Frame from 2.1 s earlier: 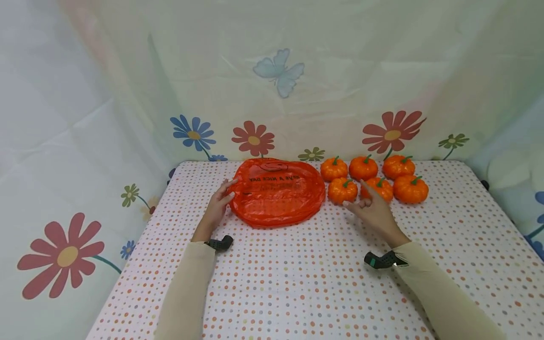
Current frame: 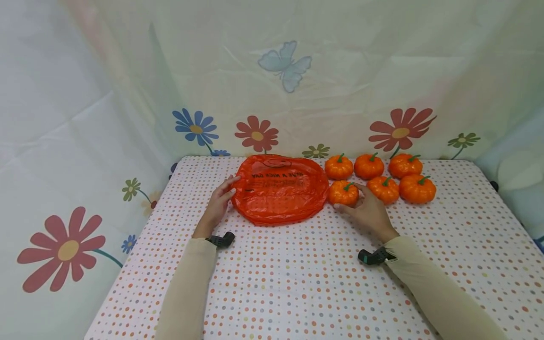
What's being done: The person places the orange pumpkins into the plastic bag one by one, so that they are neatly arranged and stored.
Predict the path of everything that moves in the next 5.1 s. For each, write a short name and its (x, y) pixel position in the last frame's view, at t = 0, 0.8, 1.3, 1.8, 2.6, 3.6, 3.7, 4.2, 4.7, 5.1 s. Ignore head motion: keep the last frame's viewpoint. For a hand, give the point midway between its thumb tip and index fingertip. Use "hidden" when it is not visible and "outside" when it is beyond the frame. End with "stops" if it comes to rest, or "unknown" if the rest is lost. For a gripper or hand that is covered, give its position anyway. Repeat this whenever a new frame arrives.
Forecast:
small orange pumpkin: (343, 195) (343, 191) (298, 178) (264, 175) (258, 176) stops
right hand: (358, 194) (356, 192) (312, 179) (278, 174) (273, 173) (306, 166) (329, 168) (402, 188) (396, 187) (395, 185)

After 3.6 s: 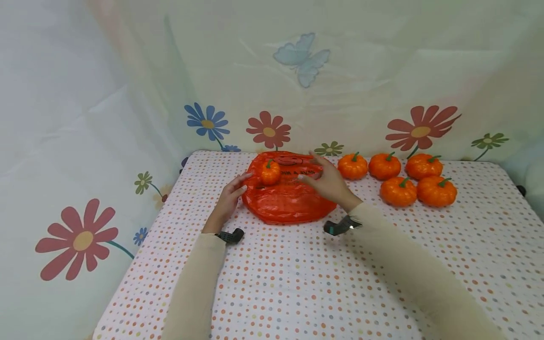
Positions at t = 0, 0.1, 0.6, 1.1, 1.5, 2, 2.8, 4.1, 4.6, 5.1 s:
small orange pumpkin: (398, 192) (398, 192) (398, 192) (399, 191) (398, 190) (356, 170) (295, 165) (293, 171) stops
right hand: (319, 165) (343, 167) (421, 190) (414, 189) (413, 187) (375, 168) (309, 163) (352, 155) (370, 164) (366, 162)

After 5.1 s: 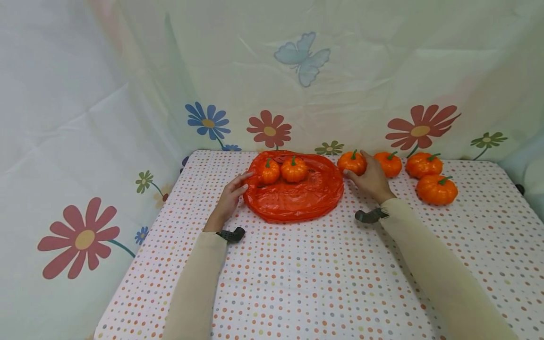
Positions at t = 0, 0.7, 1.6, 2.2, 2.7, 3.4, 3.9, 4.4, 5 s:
small orange pumpkin: (352, 164) (353, 162) (327, 165) (321, 169) stops
right hand: (366, 161) (367, 161) (340, 162) (333, 167) (331, 168) (364, 157) (399, 159) stops

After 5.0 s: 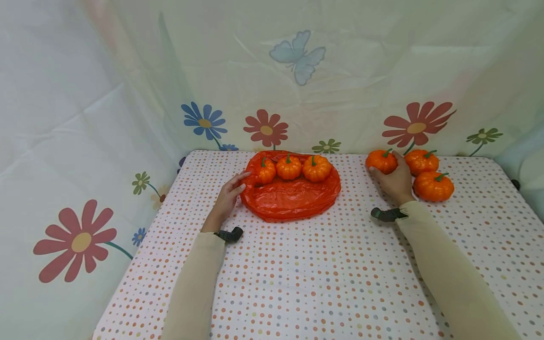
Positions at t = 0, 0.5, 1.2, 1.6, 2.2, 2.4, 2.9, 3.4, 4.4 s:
small orange pumpkin: (381, 162) (371, 157) (296, 179) (274, 191) (265, 192) (265, 192) (264, 192) (263, 195) (257, 194)
right hand: (396, 159) (387, 155) (311, 179) (287, 190) (280, 192) stops

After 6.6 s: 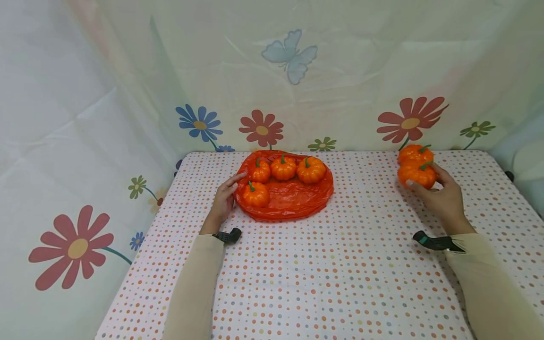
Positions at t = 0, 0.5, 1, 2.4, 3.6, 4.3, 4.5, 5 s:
small orange pumpkin: (416, 175) (333, 179) (287, 189) (281, 191) stops
small orange pumpkin: (416, 153) (416, 153) (416, 153) (416, 153) (416, 157) (417, 159) (418, 158) (364, 156)
right hand: (432, 173) (348, 178) (299, 188) (293, 188) (440, 151) (435, 153) (435, 152) (378, 154)

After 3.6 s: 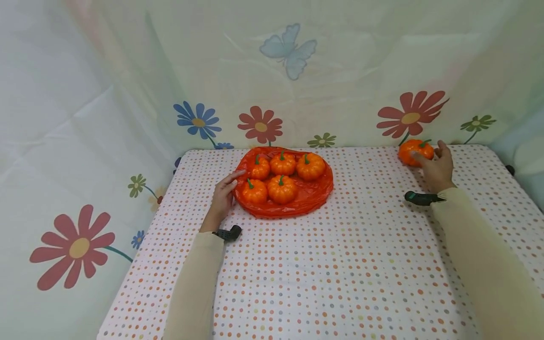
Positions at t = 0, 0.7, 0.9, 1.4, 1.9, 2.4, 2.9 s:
small orange pumpkin: (416, 152) (417, 154) (418, 153) (364, 152) (317, 184) (311, 187) (308, 188)
right hand: (440, 146) (435, 148) (435, 147) (378, 150) (329, 183) (324, 186) (321, 188)

